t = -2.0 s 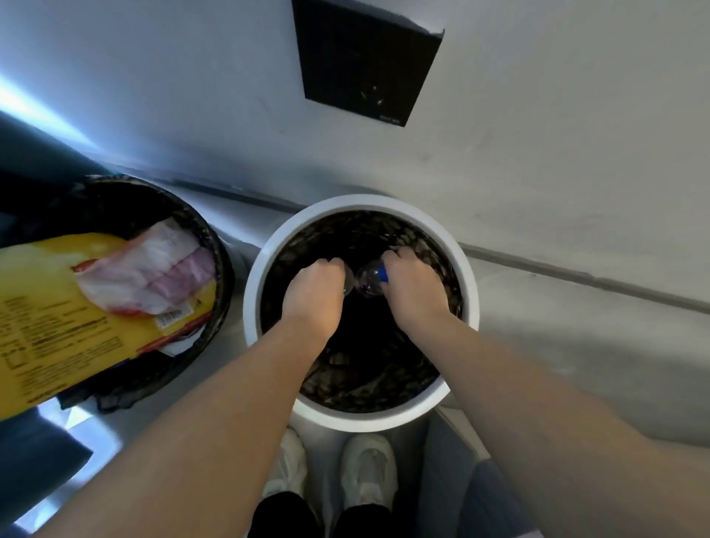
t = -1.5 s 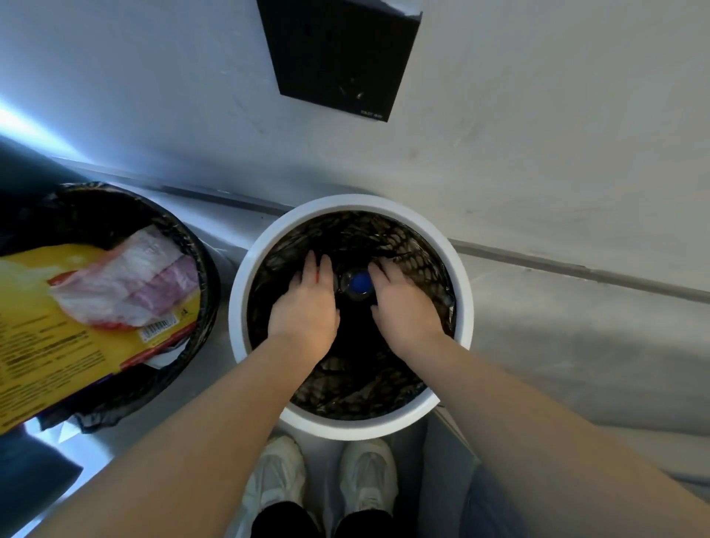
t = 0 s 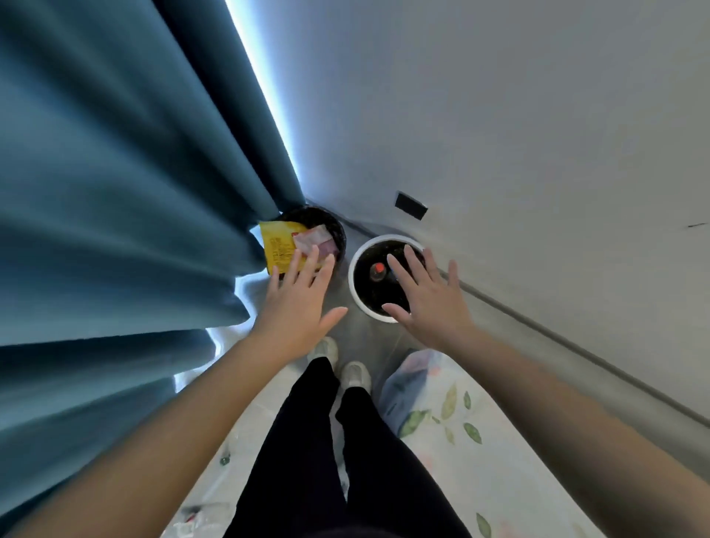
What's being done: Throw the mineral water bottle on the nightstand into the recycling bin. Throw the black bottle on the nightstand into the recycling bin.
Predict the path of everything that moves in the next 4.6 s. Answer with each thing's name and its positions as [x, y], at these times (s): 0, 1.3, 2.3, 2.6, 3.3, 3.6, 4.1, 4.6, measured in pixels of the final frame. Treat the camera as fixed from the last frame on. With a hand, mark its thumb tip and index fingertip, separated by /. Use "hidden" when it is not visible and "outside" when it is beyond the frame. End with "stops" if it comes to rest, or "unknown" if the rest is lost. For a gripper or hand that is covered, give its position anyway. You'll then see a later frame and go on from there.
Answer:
left hand: [346, 301]/[328, 249] outside outside outside outside outside outside outside
right hand: [384, 299]/[391, 252] outside outside outside outside outside outside outside

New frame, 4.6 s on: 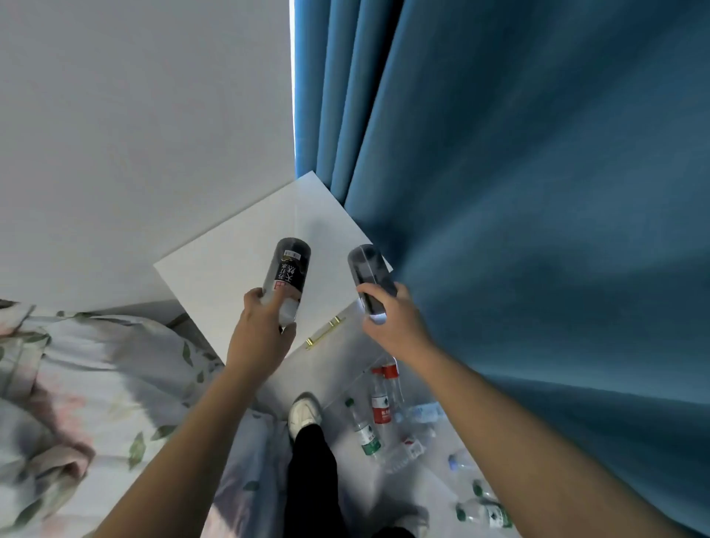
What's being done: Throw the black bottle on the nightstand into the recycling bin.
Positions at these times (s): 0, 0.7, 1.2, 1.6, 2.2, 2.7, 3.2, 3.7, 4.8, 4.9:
black bottle with printed label: [284, 281] [649, 520] outside outside outside outside outside outside hidden hidden
plain black bottle: [374, 284] outside outside outside outside outside outside outside outside outside
left hand: [291, 327]/[292, 293] outside outside outside outside outside outside outside outside outside
right hand: [369, 320]/[358, 289] outside outside outside outside outside outside outside outside outside

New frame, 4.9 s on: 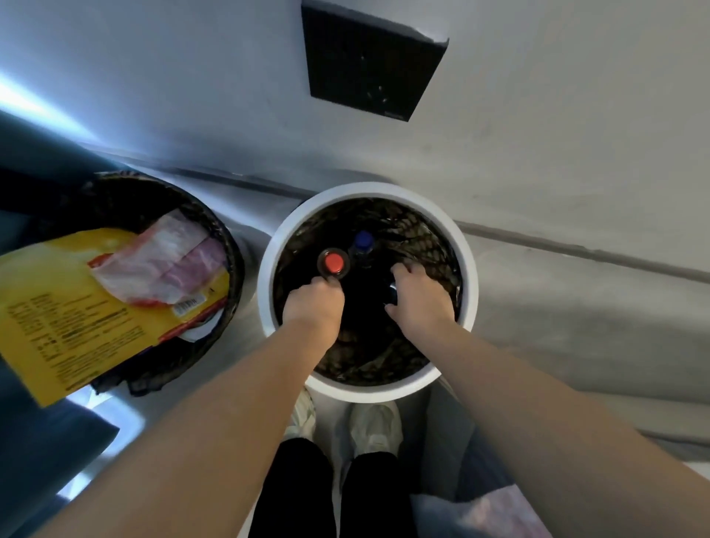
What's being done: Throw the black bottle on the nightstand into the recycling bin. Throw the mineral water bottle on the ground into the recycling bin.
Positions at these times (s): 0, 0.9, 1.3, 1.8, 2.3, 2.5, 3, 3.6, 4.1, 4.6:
left hand: [328, 311]/[327, 284] [324, 308]/[331, 290] [327, 304]/[328, 285] [344, 319]/[342, 262] unknown
right hand: [390, 303]/[395, 270] [398, 306]/[395, 292] [398, 302]/[394, 285] [384, 318]/[393, 276] outside unknown

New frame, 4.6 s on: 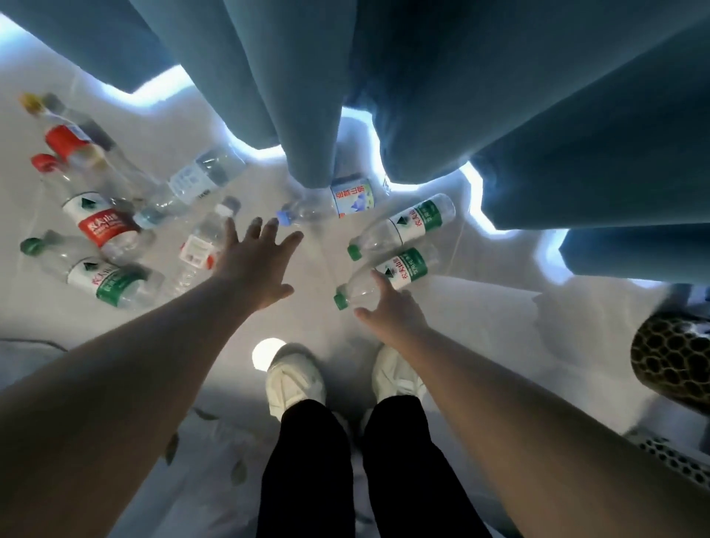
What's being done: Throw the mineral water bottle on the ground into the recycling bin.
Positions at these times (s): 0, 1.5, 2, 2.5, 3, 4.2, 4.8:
clear bottle with light blue cap: [336, 202] [329, 226] [554, 404] hidden hidden outside outside
clear bottle with green cap and label: [390, 275] [434, 250] outside hidden hidden outside outside
left hand: [294, 283]/[297, 224] [319, 300]/[318, 278] [593, 461]/[624, 374] unknown
right hand: [357, 306]/[373, 271] [405, 307]/[405, 289] [709, 385]/outside unknown

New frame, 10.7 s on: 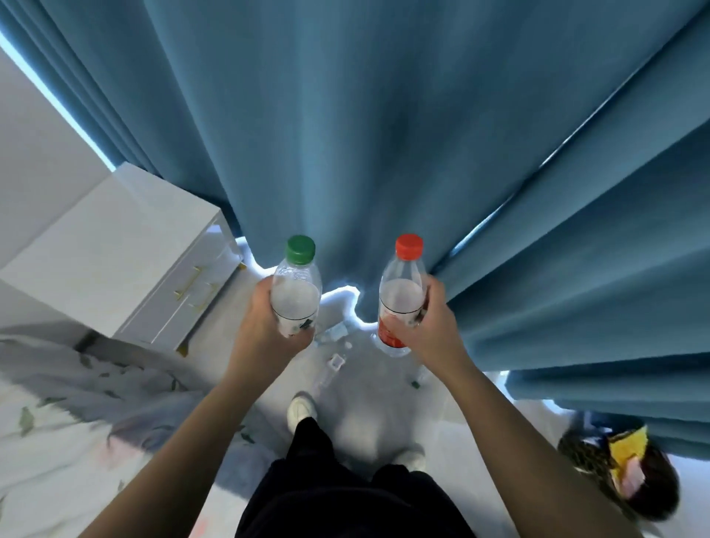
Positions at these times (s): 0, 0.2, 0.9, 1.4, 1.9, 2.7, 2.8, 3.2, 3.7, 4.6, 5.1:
clear bottle with green cap and label: [296, 292] [360, 294] [613, 394] [631, 365] [667, 375] outside outside outside outside outside outside
clear bottle with red cap and label: [402, 295] [469, 310] outside outside outside outside outside outside outside outside outside
left hand: [317, 330]/[288, 284] [385, 331]/[363, 286] [646, 448]/[650, 394] [657, 410]/[660, 356] [679, 411]/outside outside outside outside outside outside outside
right hand: [384, 318]/[409, 281] [450, 328]/[484, 292] outside outside outside outside outside outside outside outside outside

